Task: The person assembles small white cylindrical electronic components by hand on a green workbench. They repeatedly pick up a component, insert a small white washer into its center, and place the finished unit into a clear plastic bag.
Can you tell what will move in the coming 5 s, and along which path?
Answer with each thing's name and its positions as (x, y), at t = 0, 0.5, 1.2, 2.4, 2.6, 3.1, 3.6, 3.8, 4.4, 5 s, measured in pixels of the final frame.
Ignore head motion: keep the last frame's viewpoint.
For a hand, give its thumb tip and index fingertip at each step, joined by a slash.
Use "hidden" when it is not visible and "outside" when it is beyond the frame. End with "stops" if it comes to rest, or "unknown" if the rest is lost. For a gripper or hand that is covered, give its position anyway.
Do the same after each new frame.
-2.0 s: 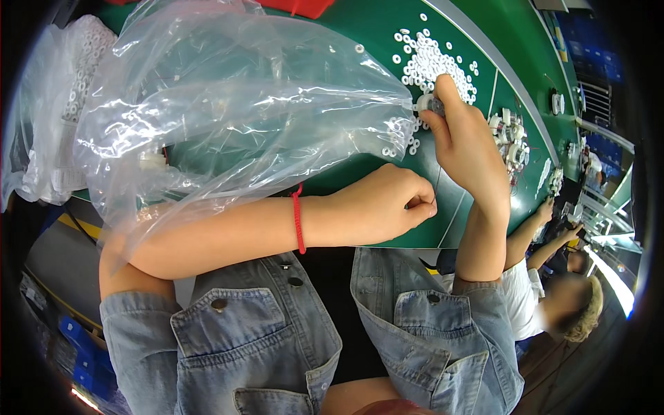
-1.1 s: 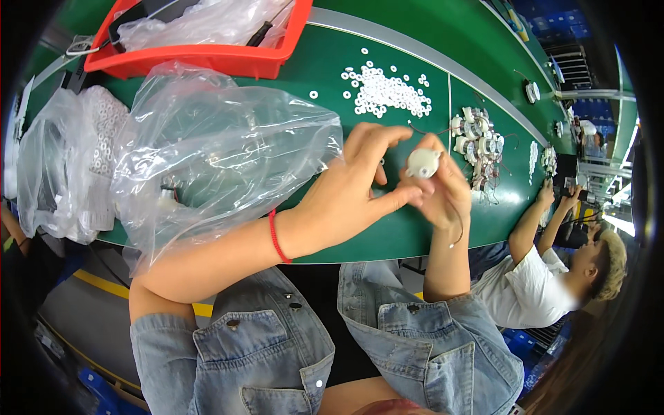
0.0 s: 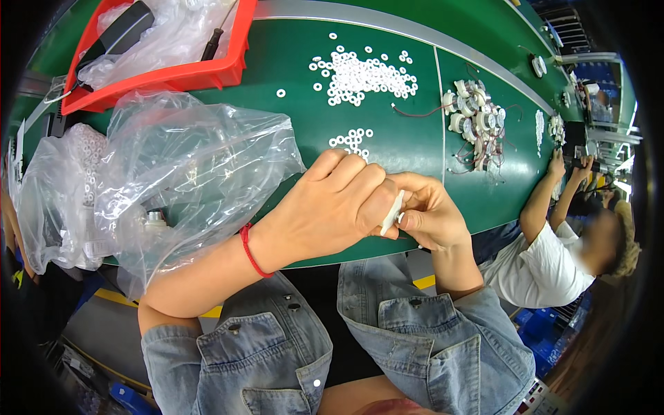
small white wired motor: (391, 212) (387, 211) (384, 217) (380, 188) (380, 187) (376, 184) (516, 128) (495, 96) hidden hidden
clear plastic bag of motors: (193, 182) (193, 182) (193, 182) (193, 182) (193, 182) (193, 182) (193, 182) (193, 182) (175, 180) (148, 185)
small white washer: (400, 218) (397, 216) (396, 222) (389, 199) (389, 198) (383, 194) hidden hidden hidden hidden
left hand: (384, 226)/(383, 188) (389, 229)/(381, 186) (387, 243)/(370, 200) (390, 225)/(388, 167) (390, 223)/(390, 167) (387, 217)/(387, 166) (375, 221)/(397, 175) (377, 223)/(393, 205) (180, 222)/(185, 200) (162, 259)/(104, 206)
right hand: (403, 224)/(375, 181) (398, 221)/(372, 184) (402, 219)/(363, 194) (415, 181)/(386, 166) (402, 185)/(381, 168) (399, 182)/(379, 165) (503, 118)/(518, 118) (491, 95)/(498, 94) (466, 106)/(470, 81) (203, 237)/(191, 223)

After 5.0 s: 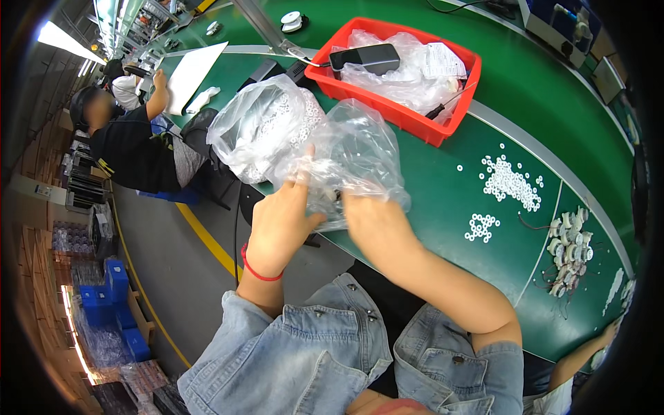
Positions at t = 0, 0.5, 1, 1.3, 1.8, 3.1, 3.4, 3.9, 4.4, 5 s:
small white wired motor: hidden hidden hidden hidden hidden (456, 183) (492, 246) (510, 243) (511, 248) (508, 239)
clear plastic bag of motors: (348, 166) (347, 165) (348, 162) (360, 162) (355, 166) (386, 175) stops
left hand: (314, 216)/(308, 153) (317, 201)/(312, 181) (317, 191)/(305, 165) (319, 190)/(316, 172) (299, 190)/(295, 170) (388, 201)/(391, 153) (452, 214)/(476, 200) (483, 275)/(483, 278) (488, 276)/(490, 282) (491, 267)/(495, 275)
right hand: (356, 224)/(355, 210) (321, 209)/(312, 184) (335, 191)/(338, 165) (359, 184)/(343, 160) (344, 190)/(345, 166) (462, 178)/(443, 157) (488, 272)/(479, 220) (512, 252)/(506, 223) (525, 245)/(518, 243) (521, 237)/(518, 232)

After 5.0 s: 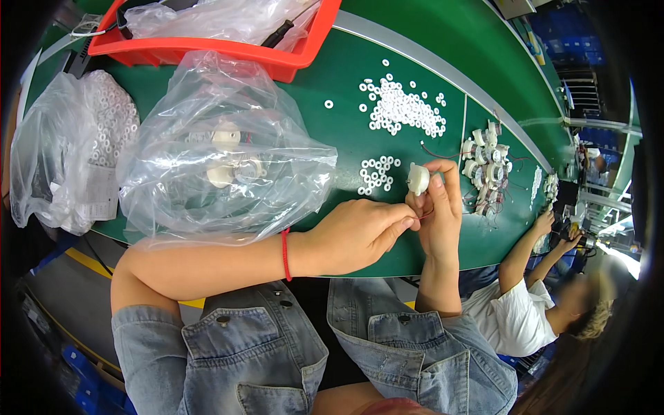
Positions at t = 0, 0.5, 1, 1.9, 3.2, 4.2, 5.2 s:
small white wired motor: (419, 179) (415, 189) (418, 184) (415, 157) (411, 157) (422, 154) (413, 183)
left hand: (409, 222)/(413, 225) (402, 231)/(396, 227) (401, 233)/(395, 228) (407, 232)/(400, 228) (407, 233)/(394, 232) (408, 233)/(393, 231) (407, 243)/(393, 241)
right hand: (436, 175)/(428, 167) (408, 196)/(421, 181) (410, 195)/(423, 182) (416, 153)/(423, 152) (403, 153)/(423, 156) (424, 151)/(427, 155) (417, 182)/(420, 176)

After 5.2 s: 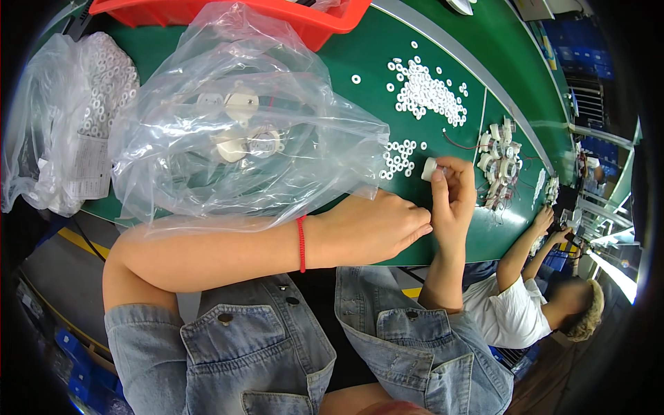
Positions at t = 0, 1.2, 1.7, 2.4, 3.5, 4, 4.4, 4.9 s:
small white wired motor: (432, 170) (424, 165) (424, 164) (413, 164) (526, 172) (514, 155) hidden hidden
small white wired motor: (264, 142) (264, 142) (264, 142) (264, 142) (264, 142) (264, 142) (267, 149) (273, 159)
small white wired motor: (231, 146) (231, 146) (231, 146) (231, 146) (231, 146) (231, 146) (231, 146) (212, 161)
clear plastic bag of motors: (237, 130) (237, 130) (237, 130) (237, 130) (237, 130) (237, 130) (237, 130) (231, 112)
left hand: (422, 231)/(407, 228) (420, 234)/(402, 231) (420, 234)/(404, 230) (417, 242)/(400, 238) (403, 229)/(409, 219) (399, 228)/(402, 222) (394, 241)/(401, 224) (232, 159)/(232, 140)
right hand: (434, 169)/(438, 163) (426, 166)/(432, 158) (420, 167)/(431, 158) (408, 173)/(425, 165) (533, 172)/(528, 174) (511, 143)/(513, 145) (506, 181)/(511, 175) (288, 189)/(275, 154)

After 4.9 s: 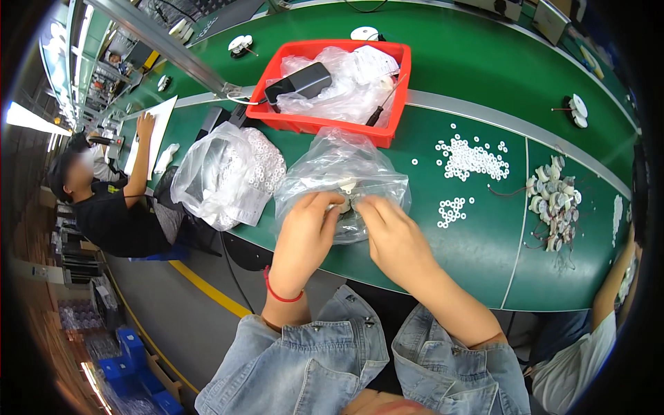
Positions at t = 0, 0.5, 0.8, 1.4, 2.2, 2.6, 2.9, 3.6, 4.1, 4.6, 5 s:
small white wired motor: (363, 210) (365, 215) (452, 230) (503, 254) (477, 250) (488, 212) (487, 204) (484, 198) (478, 197) stops
small white wired motor: (329, 208) (316, 215) (278, 188) (436, 270) (454, 266) hidden hidden hidden hidden hidden hidden
left hand: (340, 209)/(340, 199) (329, 221)/(328, 200) (290, 187)/(291, 164) (454, 290)/(460, 270) (477, 275)/(477, 270) (476, 266)/(472, 273) (474, 275)/(470, 275) (477, 273)/(470, 276) stops
right hand: (372, 231)/(363, 206) (362, 229)/(362, 200) (473, 219)/(433, 201) (522, 243)/(494, 240) (487, 252)/(480, 230) (500, 210)/(494, 207) (490, 203)/(492, 199) (487, 195)/(491, 195) (479, 192)/(482, 190) stops

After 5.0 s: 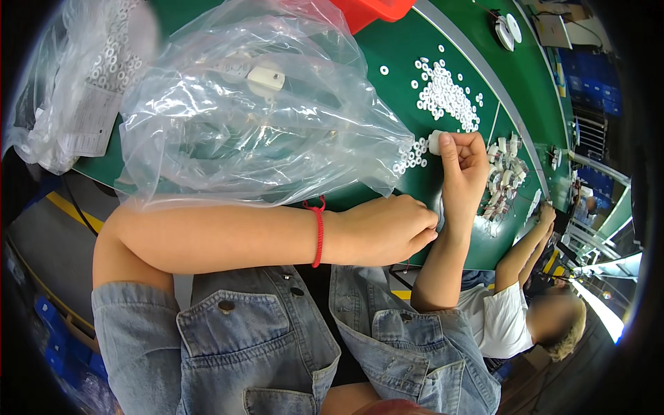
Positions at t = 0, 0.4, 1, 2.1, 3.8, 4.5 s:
small white wired motor: (437, 143) (439, 142) (438, 142) (443, 139) (413, 216) (400, 218)
left hand: (431, 236)/(413, 236) (432, 235)/(412, 235) (432, 236)/(411, 236) (429, 237)/(415, 233) (407, 231)/(421, 203) (392, 231)/(409, 203)
right hand: (443, 133)/(446, 140) (445, 131)/(448, 143) (439, 134)/(449, 146) (445, 135)/(450, 141) (417, 226)/(412, 185) (403, 226)/(402, 188)

